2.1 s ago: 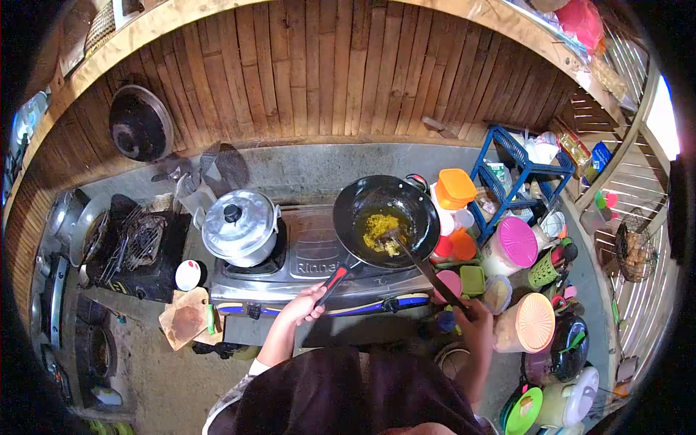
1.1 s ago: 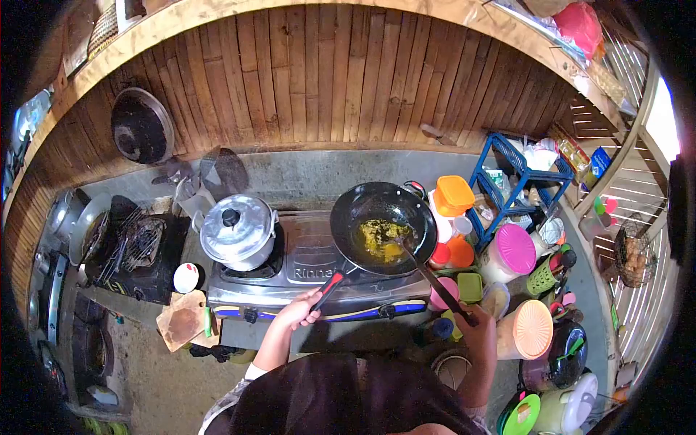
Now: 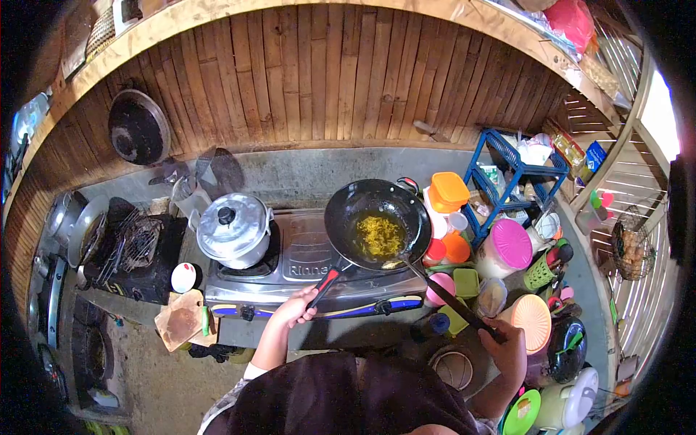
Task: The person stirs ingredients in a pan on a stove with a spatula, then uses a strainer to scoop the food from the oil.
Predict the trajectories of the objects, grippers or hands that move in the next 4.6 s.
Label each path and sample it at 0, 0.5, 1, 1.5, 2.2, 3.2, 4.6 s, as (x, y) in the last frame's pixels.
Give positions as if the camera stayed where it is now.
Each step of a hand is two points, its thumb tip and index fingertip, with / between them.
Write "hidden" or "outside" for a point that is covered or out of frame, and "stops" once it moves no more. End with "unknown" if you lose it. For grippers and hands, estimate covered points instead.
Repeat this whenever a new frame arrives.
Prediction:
metal spatula with dark handle: (444, 293) (440, 292) (425, 285) (398, 260) (414, 266) (421, 256) (428, 281)
right hand: (482, 332)/(486, 320) (477, 332)/(481, 319) (462, 322)/(466, 312) (425, 294)/(429, 278) (443, 308)/(446, 294) (441, 287)/(444, 273) (460, 312)/(464, 301)

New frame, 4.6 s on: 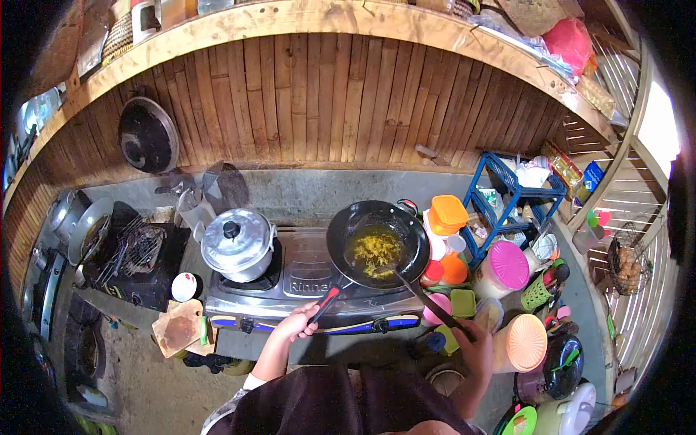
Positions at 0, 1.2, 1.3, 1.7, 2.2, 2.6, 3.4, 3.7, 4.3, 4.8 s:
metal spatula with dark handle: (425, 299) (420, 285) (426, 288) (433, 292) (405, 274) (398, 275) (424, 291) (419, 280) (400, 271) (420, 288)
right hand: (455, 329)/(459, 319) (446, 313)/(449, 308) (457, 314)/(459, 310) (463, 312)/(464, 308) (416, 312)/(418, 299) (405, 306)/(412, 291) (469, 314)/(467, 314) (448, 305)/(447, 301) (414, 306)/(417, 295) (459, 311)/(458, 309)

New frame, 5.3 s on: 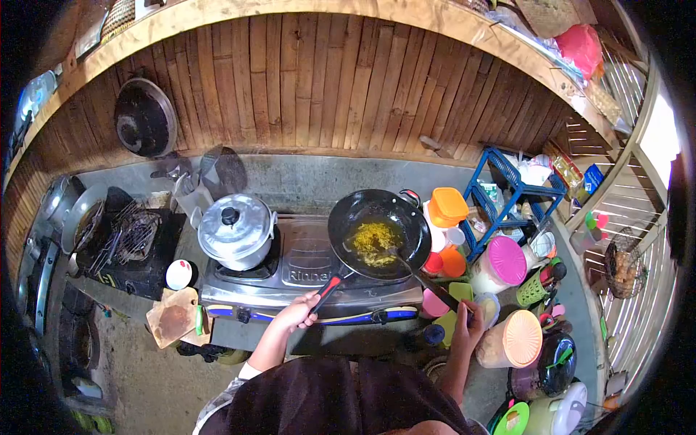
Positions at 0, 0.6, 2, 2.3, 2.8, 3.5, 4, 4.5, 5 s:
metal spatula with dark handle: (428, 283) (399, 266) (411, 270) (401, 260) (400, 251) (413, 250) (428, 265) (439, 282) (440, 282)
right hand: (462, 302)/(462, 299) (407, 305)/(411, 292) (428, 299)/(433, 292) (416, 295)/(421, 290) (411, 274)/(416, 260) (429, 269)/(429, 255) (456, 290)/(453, 275) (469, 304)/(462, 286) unknown

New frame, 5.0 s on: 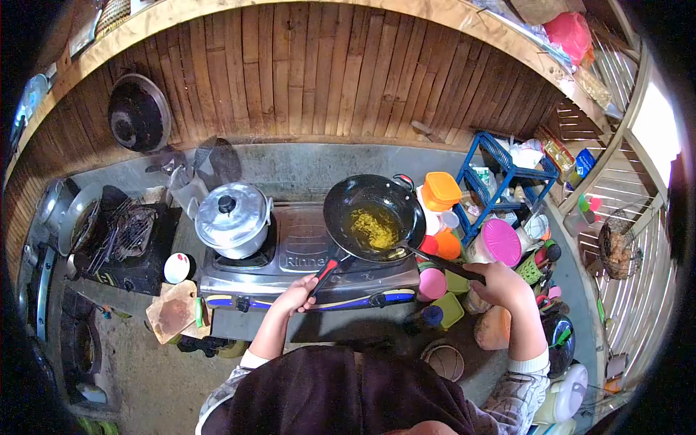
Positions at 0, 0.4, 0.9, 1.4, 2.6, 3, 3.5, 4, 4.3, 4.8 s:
metal spatula with dark handle: (436, 260) (437, 261) (427, 256) (410, 250) (409, 252) (425, 262) (431, 262) (427, 260) (418, 251) (395, 230)

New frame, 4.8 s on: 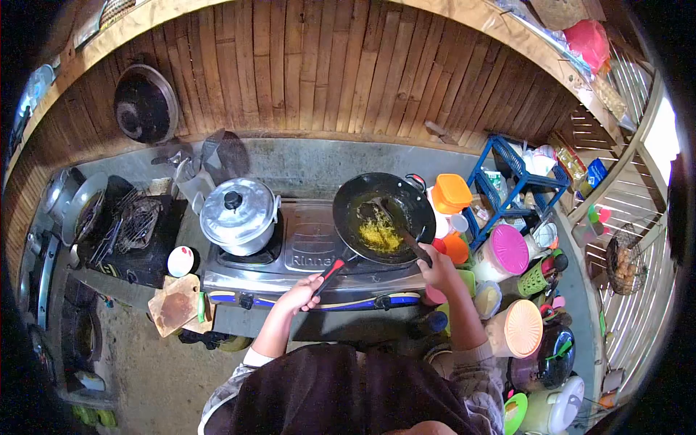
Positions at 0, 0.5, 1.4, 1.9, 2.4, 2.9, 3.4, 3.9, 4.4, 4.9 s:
metal spatula with dark handle: (405, 234) (421, 253) (418, 251) (405, 247) (428, 263) (433, 268) (413, 249) (416, 247) (440, 263) (429, 260)
left hand: (321, 276)/(326, 275) (321, 276)/(326, 275) (316, 273)/(321, 272) (312, 267)/(315, 268) (312, 267)/(314, 272) (347, 286)/(351, 284) (348, 266)/(347, 282) (346, 263)/(344, 283) (346, 265)/(341, 278) (352, 269)/(343, 285)
right hand: (419, 260)/(421, 242) (444, 272)/(444, 264) (438, 270)/(439, 262) (415, 273)/(420, 261) (454, 288)/(457, 281) (458, 294)/(459, 287) (426, 273)/(429, 261) (431, 270)/(434, 259) (467, 281)/(467, 274) (444, 279)/(448, 270)

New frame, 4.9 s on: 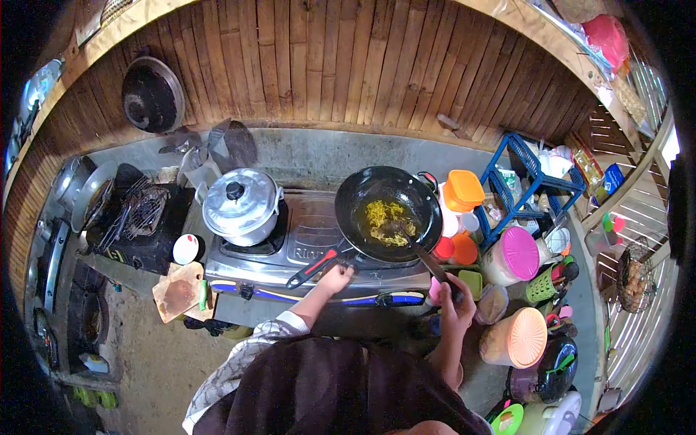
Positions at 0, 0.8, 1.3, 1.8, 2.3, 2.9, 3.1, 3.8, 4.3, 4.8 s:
metal spatula with dark handle: (431, 262) (425, 250) (442, 267) (453, 279) (455, 281) (440, 269) (428, 258) (414, 247) (438, 272) (440, 274)
left hand: (354, 265)/(344, 280) (354, 265)/(347, 280) (355, 264)/(349, 276) (352, 265)/(345, 280) (353, 264)/(345, 279) (353, 266)/(346, 277) (355, 266)/(346, 277) (353, 266)/(346, 278) (325, 275)/(327, 276) (305, 275)/(308, 270)
right hand: (445, 284)/(450, 274) (440, 275)/(445, 266) (473, 296)/(473, 288) (488, 307)/(489, 301) (493, 310)/(494, 304) (473, 295)/(475, 287) (459, 287)/(461, 277) (432, 280)/(437, 268) (475, 295)/(471, 291) (473, 292)/(469, 289)

